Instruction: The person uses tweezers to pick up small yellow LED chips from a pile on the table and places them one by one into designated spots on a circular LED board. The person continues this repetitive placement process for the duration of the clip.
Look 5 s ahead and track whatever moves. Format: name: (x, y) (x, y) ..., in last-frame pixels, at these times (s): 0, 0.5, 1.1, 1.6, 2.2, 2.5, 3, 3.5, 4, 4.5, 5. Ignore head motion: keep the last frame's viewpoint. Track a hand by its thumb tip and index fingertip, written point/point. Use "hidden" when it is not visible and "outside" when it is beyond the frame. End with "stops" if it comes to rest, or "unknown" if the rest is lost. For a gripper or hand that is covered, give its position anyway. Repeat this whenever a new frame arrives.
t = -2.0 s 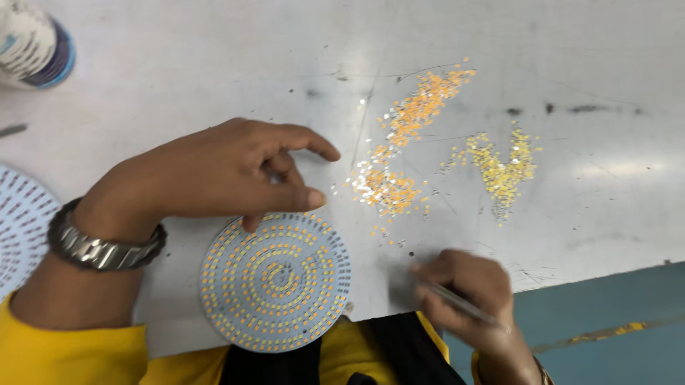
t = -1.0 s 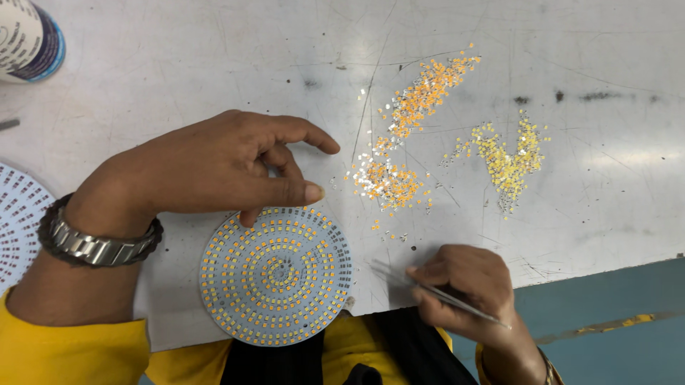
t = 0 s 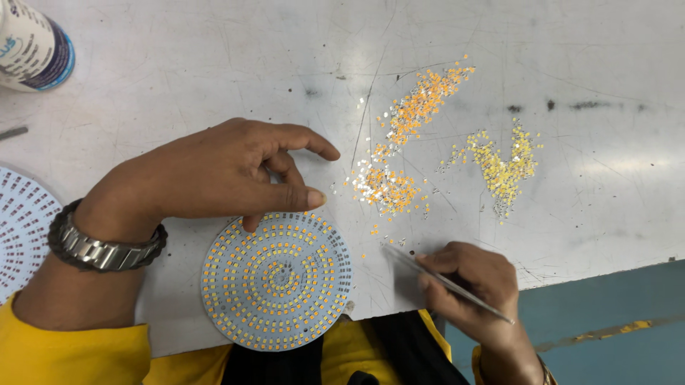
metal tweezers: (449, 284) (436, 272) (420, 313) (415, 314) (431, 291) (425, 300) (414, 302) (449, 268) (455, 273) (472, 247) (464, 251)
right hand: (420, 275)/(429, 264) (408, 268)/(418, 249) (386, 306)/(397, 296) (387, 310)/(396, 297) (402, 285)/(409, 270) (394, 297)/(401, 284) (389, 304)/(390, 286) (425, 262)/(429, 249) (426, 267)/(435, 251) (443, 236)/(452, 227) (440, 245)/(446, 231)

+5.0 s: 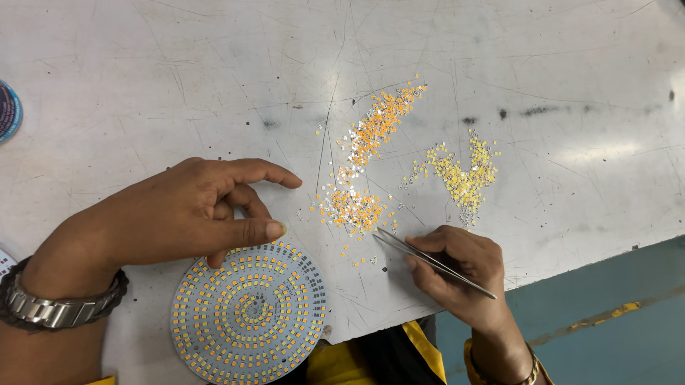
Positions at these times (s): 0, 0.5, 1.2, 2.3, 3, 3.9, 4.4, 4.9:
metal tweezers: (436, 264) (386, 331) (453, 241) (435, 282) (423, 292) (380, 379) outside (463, 245)
round LED board with yellow chips: (248, 312) (248, 312) (248, 312) (251, 327) (253, 327) (239, 328) stops
left hand: (292, 232)/(300, 186) (288, 231)/(297, 186) (290, 236)/(305, 188) (287, 251)/(301, 204) (288, 250)/(308, 204) (285, 242)/(298, 193) (280, 246)/(294, 195) (278, 249)/(296, 206)
right hand: (412, 260)/(417, 246) (360, 333)/(361, 317) (431, 230)/(431, 219) (411, 274)/(419, 262) (394, 294)/(397, 277) (349, 368)/(363, 354) (338, 372)/(350, 359) (446, 230)/(448, 223)

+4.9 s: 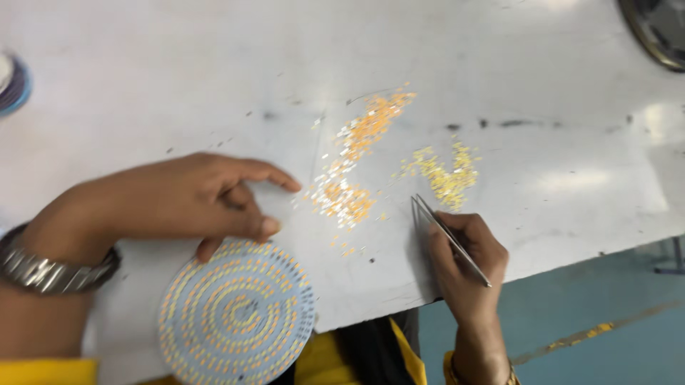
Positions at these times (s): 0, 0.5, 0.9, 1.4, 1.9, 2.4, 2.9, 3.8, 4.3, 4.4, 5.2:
metal tweezers: (452, 241) (431, 260) (432, 258) (428, 264) (420, 307) (374, 364) (415, 331) (406, 293) (391, 351) (381, 360) (425, 290)
right hand: (436, 226)/(439, 220) (410, 251)/(415, 239) (412, 246)/(417, 237) (407, 255)/(410, 242) (390, 293)/(402, 289) (343, 350)/(355, 341) (372, 310)/(380, 304) (380, 287)/(389, 275) (364, 343)/(370, 333) (354, 348)/(361, 339) (402, 281)/(409, 270)

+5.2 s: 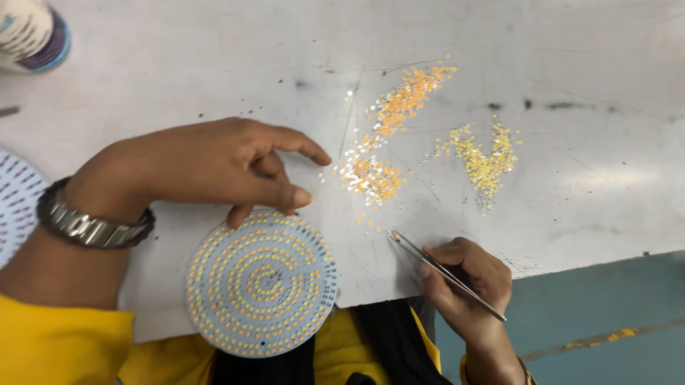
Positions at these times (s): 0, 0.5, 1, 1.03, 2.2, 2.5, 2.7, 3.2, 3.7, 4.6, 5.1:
metal tweezers: (447, 276) (431, 281) (428, 279) (429, 282) (408, 306) (420, 299) (424, 297) (414, 294) (484, 264) (409, 323) (417, 284)
right hand: (424, 266)/(431, 255) (404, 272)/(415, 262) (402, 269)/(411, 258) (401, 275)/(410, 264) (382, 300)/(390, 286) (395, 292)/(406, 278) (396, 284)/(407, 277) (384, 286)/(396, 273) (491, 258)/(471, 261) (379, 313)/(385, 303) (389, 279)/(396, 267)

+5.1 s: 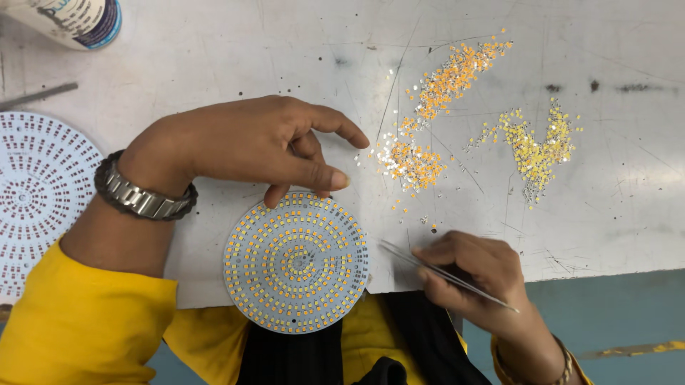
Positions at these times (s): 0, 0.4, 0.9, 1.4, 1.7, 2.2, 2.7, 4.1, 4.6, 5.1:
metal tweezers: (449, 277) (431, 265) (424, 263) (433, 262) (475, 253) (460, 253) (461, 253) (467, 284) (491, 263) (432, 291)
left hand: (341, 188)/(361, 151) (336, 189)/(361, 152) (335, 196)/(358, 159) (338, 189)/(357, 153) (336, 179)/(358, 145) (332, 181)/(351, 148) (334, 181)/(352, 150) (344, 184)/(364, 153) (337, 192)/(349, 163) (337, 181)/(361, 153)
right hand: (419, 270)/(428, 258) (403, 266)/(407, 243) (398, 265)/(400, 241) (409, 260)/(413, 243) (451, 237)/(456, 227) (436, 242)/(445, 229) (438, 241)/(447, 228) (428, 278)/(440, 268) (466, 257)/(475, 246) (406, 294)/(407, 276)

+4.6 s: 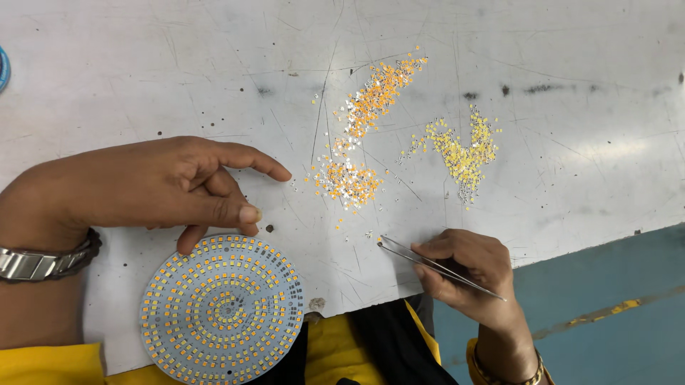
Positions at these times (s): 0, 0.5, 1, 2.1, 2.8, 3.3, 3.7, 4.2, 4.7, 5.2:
metal tweezers: (442, 269) (384, 310) (389, 305) (409, 261) (381, 294) (412, 274) (409, 246) (412, 249) (406, 260) (385, 278)
left hand: (268, 221)/(285, 186) (263, 210)/(294, 175) (268, 211)/(295, 174) (270, 218)/(295, 181) (281, 210)/(300, 171) (275, 217)/(297, 177) (274, 221)/(294, 182) (271, 225)/(294, 184) (270, 213)/(301, 176) (280, 207)/(297, 169)
right hand: (418, 267)/(425, 254) (359, 317)/(357, 298) (363, 315)/(365, 294) (381, 258)/(387, 241) (356, 302)/(351, 284) (393, 278)/(397, 262) (385, 244)/(390, 226) (387, 251)/(389, 233) (379, 261)/(381, 246) (361, 288)/(348, 271)

